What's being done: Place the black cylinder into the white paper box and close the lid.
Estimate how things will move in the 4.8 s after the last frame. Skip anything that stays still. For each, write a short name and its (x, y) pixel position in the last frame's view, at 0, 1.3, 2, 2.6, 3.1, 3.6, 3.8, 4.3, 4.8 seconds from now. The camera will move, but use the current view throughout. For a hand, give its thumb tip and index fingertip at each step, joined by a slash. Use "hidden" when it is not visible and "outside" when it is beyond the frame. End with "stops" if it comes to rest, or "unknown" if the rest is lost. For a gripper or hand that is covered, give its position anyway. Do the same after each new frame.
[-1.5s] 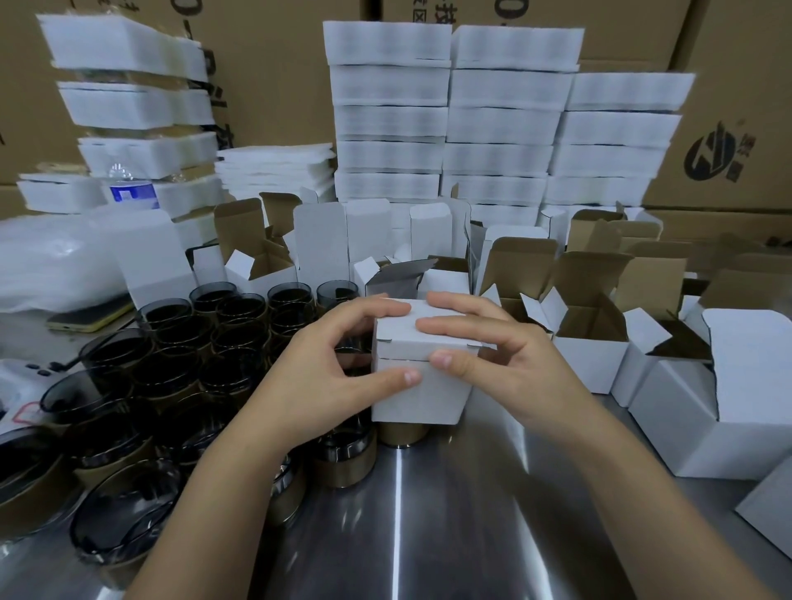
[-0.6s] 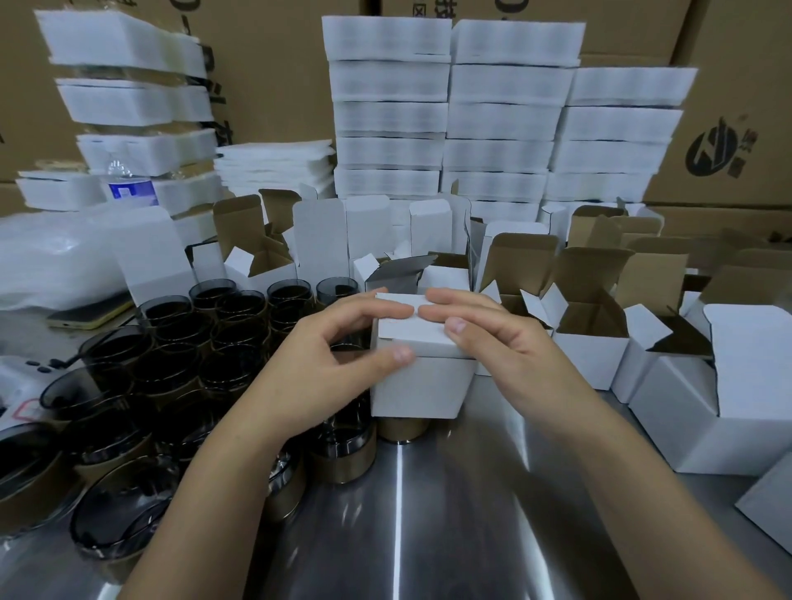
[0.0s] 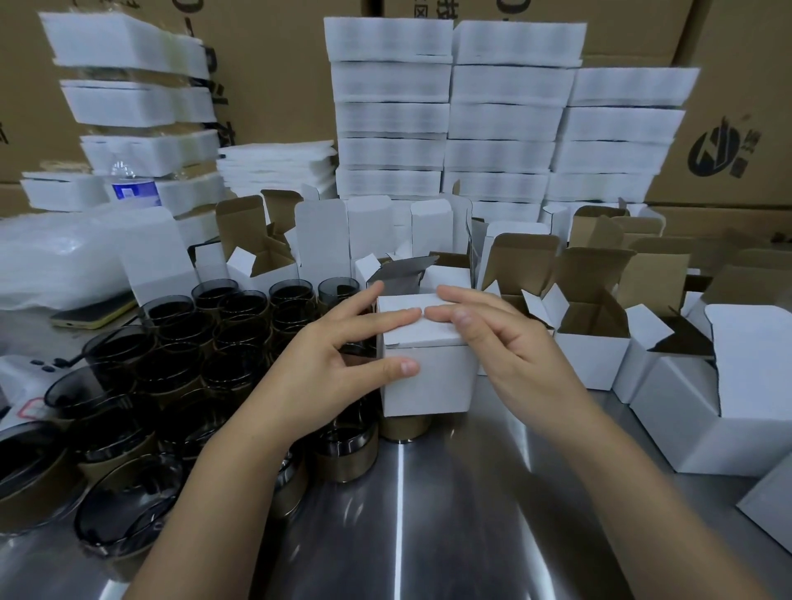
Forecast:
white paper box: (427, 356) (425, 357) (426, 355) (456, 308) outside outside outside outside outside
white paper box: (772, 505) (772, 505) (772, 505) (772, 505) (772, 505) (772, 505) (772, 505) outside (549, 387)
black glass cylinder with brown band: (403, 427) (403, 427) (403, 427) (403, 427) (403, 427) (403, 427) (403, 427) (403, 427) (422, 401)
left hand: (417, 375)/(426, 309) (415, 373)/(436, 331) (413, 373)/(431, 334) (379, 344)/(381, 252) (370, 329)/(372, 254) (377, 332)/(377, 262) (377, 336)/(380, 269) (384, 339)/(400, 294) (417, 398)/(415, 266)
right hand: (455, 312)/(421, 309) (441, 323)/(417, 326) (425, 380)/(411, 313) (461, 337)/(452, 270) outside outside outside outside (581, 434)/(477, 329)

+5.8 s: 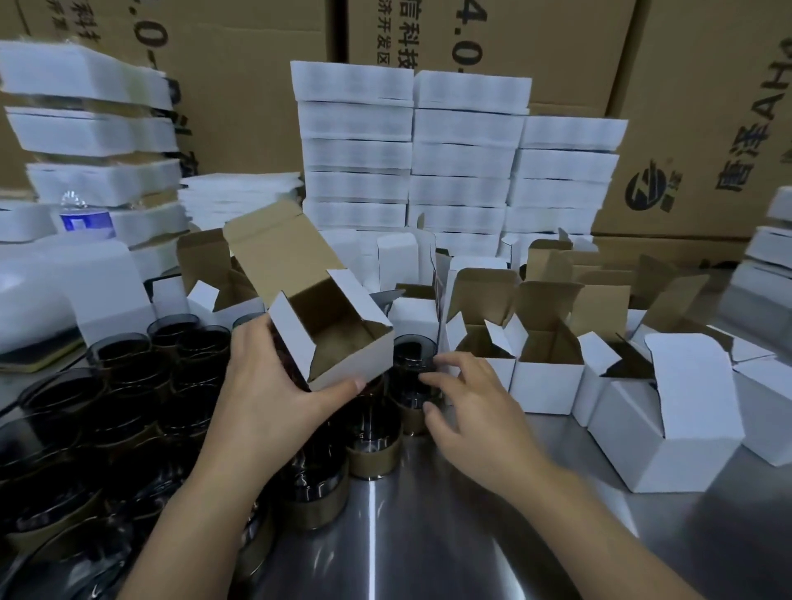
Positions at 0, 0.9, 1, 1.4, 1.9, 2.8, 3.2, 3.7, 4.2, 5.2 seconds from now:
white paper box: (332, 332) (352, 352) (357, 352) (349, 347) (387, 350) (408, 370) (415, 379) (417, 381) (417, 387) (409, 393)
black glass cylinder with brown band: (415, 401) (451, 332) (465, 317) (393, 370) (416, 345) (399, 353) (414, 358) (417, 363) (417, 371) hidden
left hand: (369, 385)/(314, 310) (368, 410)/(329, 296) (368, 413)/(333, 300) (381, 421)/(345, 312) (397, 433)/(362, 320) (397, 424)/(342, 284) (399, 425)/(385, 333) (396, 431)/(397, 355) (394, 433)/(401, 360) (384, 420)/(382, 339)
right hand: (422, 396)/(415, 366) (459, 357)/(465, 346) (478, 349)/(481, 334) (440, 397)/(427, 369) (415, 384)/(415, 372) (476, 344)/(449, 313) (465, 347)/(439, 319) (455, 365)/(436, 316) (455, 375)/(441, 306) (419, 395)/(428, 337)

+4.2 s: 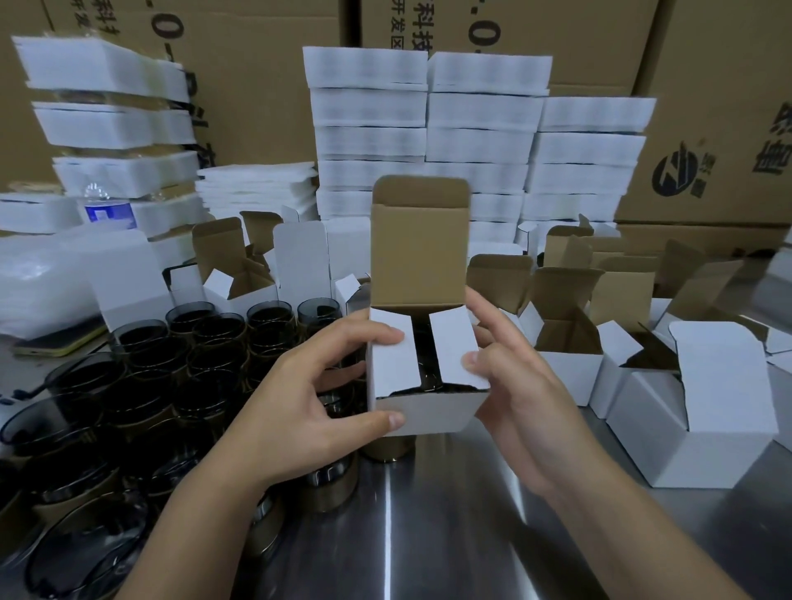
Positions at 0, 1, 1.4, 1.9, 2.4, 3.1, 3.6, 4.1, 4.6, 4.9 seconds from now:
white paper box: (424, 371) (416, 377) (417, 382) (414, 383) (414, 381) (417, 380) (423, 381) (422, 384) (423, 382) (428, 366)
left hand: (401, 418)/(408, 344) (390, 404)/(389, 323) (392, 409)/(394, 318) (393, 417)/(395, 319) (398, 422)/(394, 312) (402, 405)/(397, 317) (412, 476)/(398, 304) (401, 456)/(406, 335) (403, 451)/(405, 322) (401, 413)/(371, 283)
right hand: (464, 361)/(450, 290) (426, 378)/(437, 321) (428, 369)/(443, 324) (428, 368)/(440, 327) (434, 360)/(447, 328) (397, 408)/(405, 325) (412, 432)/(436, 305) (409, 432)/(434, 323) (406, 431)/(449, 304) (401, 413)/(454, 313)

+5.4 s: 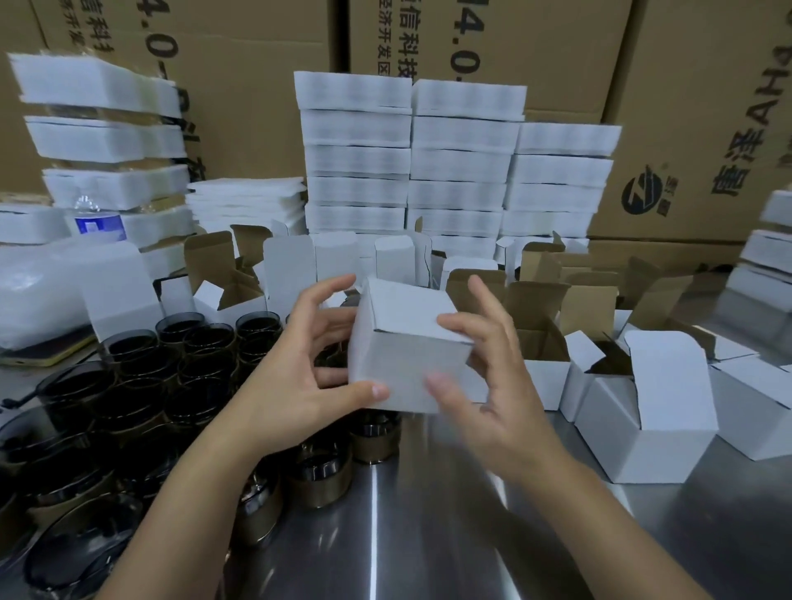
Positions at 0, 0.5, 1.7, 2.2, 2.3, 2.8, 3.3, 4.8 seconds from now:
white paper box: (408, 346) (600, 400) (736, 445) stops
white paper box: (645, 418) (645, 418) (636, 416) (561, 439) (530, 437) (501, 437) (492, 437) hidden
left hand: (386, 394)/(360, 274) (525, 442)/(492, 323) (484, 463)/(506, 439) (513, 468)/(469, 359) (514, 470)/(468, 360) (505, 481)/(483, 365) (503, 485)/(479, 387) unknown
right hand: (411, 386)/(425, 322) (622, 447)/(616, 368) (590, 399)/(681, 349) (590, 389)/(574, 308) (564, 367)/(519, 323) (522, 349)/(515, 370) (479, 412)/(469, 374) (400, 417)/(378, 409)

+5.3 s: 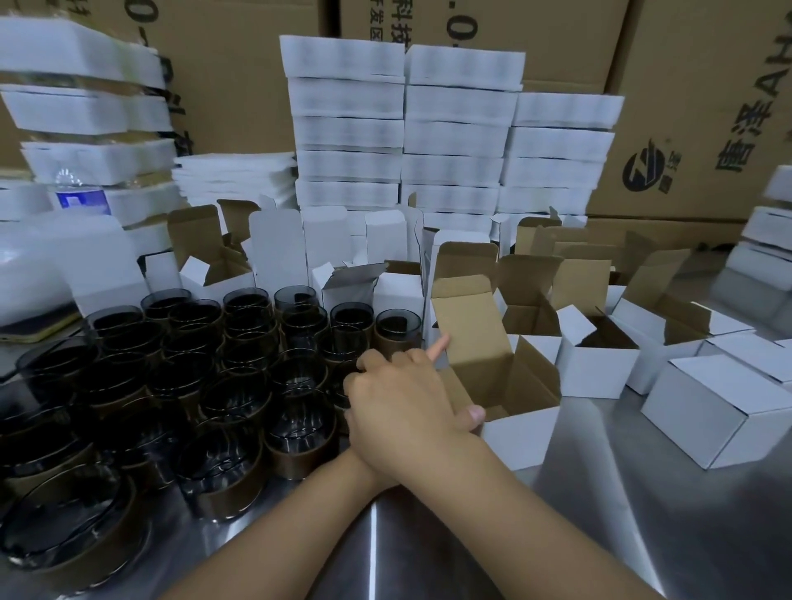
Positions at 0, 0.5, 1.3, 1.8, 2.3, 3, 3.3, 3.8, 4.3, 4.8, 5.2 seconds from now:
white paper box: hidden (483, 426) (466, 410) (466, 412) (468, 409) (456, 402) (452, 402) (453, 404) stops
black glass cylinder with brown band: (406, 345) (451, 299) (474, 355) (462, 382) (464, 386) hidden hidden hidden hidden hidden hidden

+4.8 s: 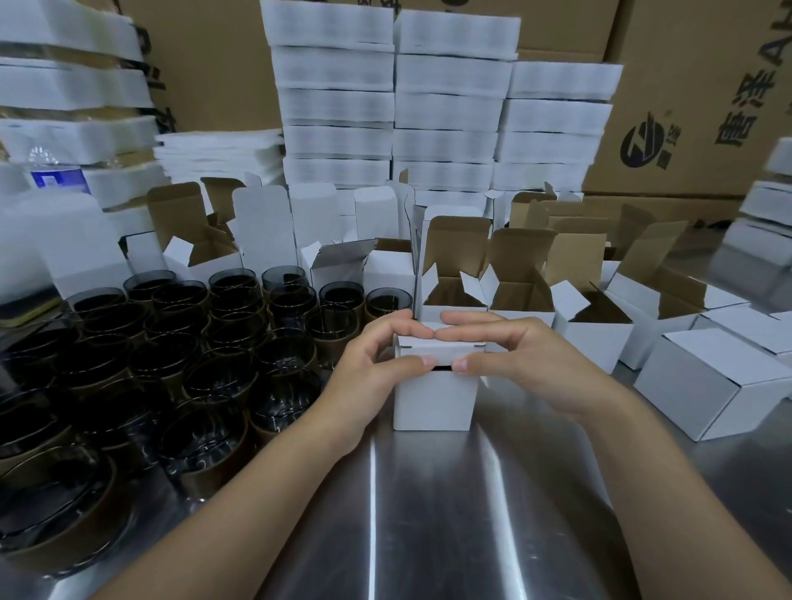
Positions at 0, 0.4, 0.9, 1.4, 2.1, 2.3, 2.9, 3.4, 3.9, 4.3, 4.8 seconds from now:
white paper box: (436, 381) (436, 382) (431, 381) (429, 382) (430, 380) (431, 380) (483, 386) (663, 389) (673, 382) stops
left hand: (434, 365)/(438, 341) (435, 364)/(437, 337) (408, 336)/(431, 336) (403, 343)/(427, 334) (416, 358)/(427, 358) (418, 356)/(427, 353) (406, 338)/(423, 323) (412, 340)/(427, 334) (414, 347)/(429, 342) stops
right hand: (447, 363)/(429, 329) (448, 359)/(429, 331) (441, 363)/(424, 337) (439, 366)/(420, 341) (431, 388)/(411, 360) (430, 388)/(409, 361) (474, 396)/(461, 359) (646, 393)/(649, 360) (626, 355)/(632, 323) (458, 322)/(458, 277) (461, 324)/(460, 308)

